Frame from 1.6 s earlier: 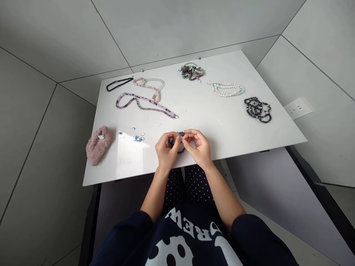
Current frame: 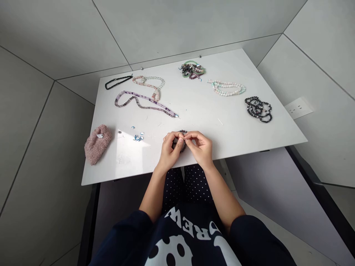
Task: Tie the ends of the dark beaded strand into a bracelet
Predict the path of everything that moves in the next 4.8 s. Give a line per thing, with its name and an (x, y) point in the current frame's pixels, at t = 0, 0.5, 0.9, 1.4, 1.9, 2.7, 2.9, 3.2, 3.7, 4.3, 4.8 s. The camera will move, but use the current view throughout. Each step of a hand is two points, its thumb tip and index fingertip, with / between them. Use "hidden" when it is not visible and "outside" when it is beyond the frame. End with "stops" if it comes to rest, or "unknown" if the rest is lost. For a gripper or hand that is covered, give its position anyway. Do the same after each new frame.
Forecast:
left hand: (184, 138)/(184, 138) (182, 138)/(182, 137) (176, 135)/(177, 135) (169, 135)/(170, 136) (171, 134)/(170, 136) (174, 136)/(174, 139) (173, 136)/(174, 139) (173, 136)/(174, 139) (175, 137)/(175, 139) (176, 137)/(176, 136) (180, 140)/(182, 134)
right hand: (186, 138)/(186, 138) (184, 139)/(183, 137) (189, 135)/(188, 135) (195, 135)/(194, 136) (189, 137)/(187, 137) (189, 143)/(182, 143) (191, 142)/(185, 142) (196, 141)/(191, 142) (191, 148)/(190, 150) (185, 142)/(185, 140) (186, 139)/(188, 135)

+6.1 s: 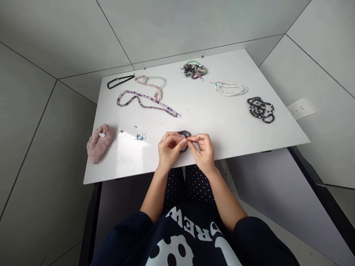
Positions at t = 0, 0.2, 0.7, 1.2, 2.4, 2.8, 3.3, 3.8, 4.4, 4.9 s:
left hand: (186, 140)/(184, 141) (186, 139)/(183, 141) (185, 138)/(183, 141) (187, 140)/(184, 141) (190, 139)/(187, 141) (190, 138)/(186, 140) (190, 137)/(186, 140) (189, 139)/(186, 141) (184, 137)/(181, 139) (178, 135)/(177, 136)
right hand: (188, 144)/(193, 140) (187, 143)/(193, 140) (186, 142)/(184, 138) (187, 140)/(185, 141) (189, 138)/(188, 141) (188, 138)/(187, 141) (187, 135)/(187, 139) (189, 133)/(188, 137) (187, 140)/(185, 136) (183, 143)/(182, 142)

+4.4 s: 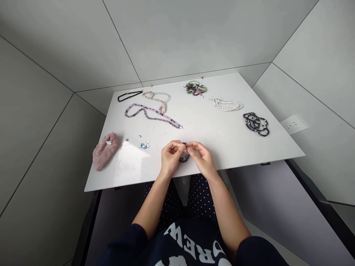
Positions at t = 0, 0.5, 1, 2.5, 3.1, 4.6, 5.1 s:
left hand: (186, 146)/(183, 148) (181, 144)/(180, 145) (187, 148)/(187, 147) (190, 149)/(184, 143) (190, 150)/(187, 144) (188, 149)/(188, 149) (190, 151)/(192, 149)

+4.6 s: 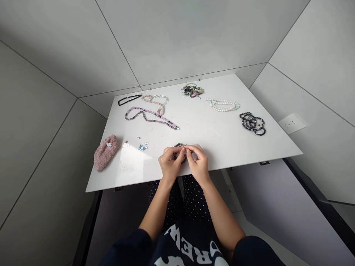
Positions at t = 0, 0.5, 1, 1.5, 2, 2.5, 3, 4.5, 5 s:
left hand: (184, 150)/(184, 149) (186, 152)/(188, 150) (183, 149)/(184, 150) (182, 150)/(183, 150) (182, 149)/(182, 151) (182, 149)/(182, 151) (182, 150)/(181, 151) (176, 150)/(176, 151) (174, 148)/(175, 149)
right hand: (188, 149)/(183, 148) (189, 149)/(184, 149) (189, 149)/(187, 144) (186, 152)/(183, 152) (187, 155)/(181, 155) (186, 154)/(182, 152) (187, 152)/(186, 154) (191, 151)/(192, 155) (193, 148)/(192, 149)

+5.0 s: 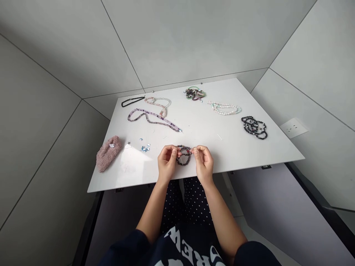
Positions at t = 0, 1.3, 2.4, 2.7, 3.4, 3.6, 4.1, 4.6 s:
left hand: (177, 150)/(177, 151) (177, 150)/(177, 150) (185, 154)/(178, 143) (184, 153)/(181, 148) (183, 153)/(181, 154) (183, 153)/(181, 155) (184, 154)/(181, 156) (185, 154)/(184, 153)
right hand: (196, 150)/(194, 151) (184, 156)/(182, 154) (186, 154)/(184, 151) (186, 153)/(184, 152) (186, 155)/(186, 149) (187, 156)/(187, 151) (187, 157)/(189, 157) (190, 154)/(191, 154)

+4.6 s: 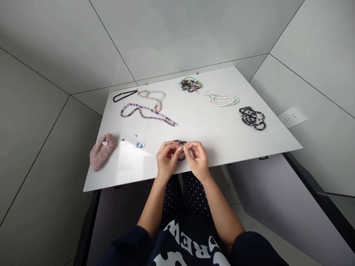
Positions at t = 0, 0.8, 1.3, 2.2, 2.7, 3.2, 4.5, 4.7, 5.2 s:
left hand: (182, 149)/(181, 148) (181, 148)/(183, 149) (178, 148)/(181, 150) (173, 147)/(173, 148) (167, 145)/(167, 148) (171, 146)/(169, 149) (175, 146)/(173, 150) (174, 146)/(173, 149) (182, 150)/(177, 147)

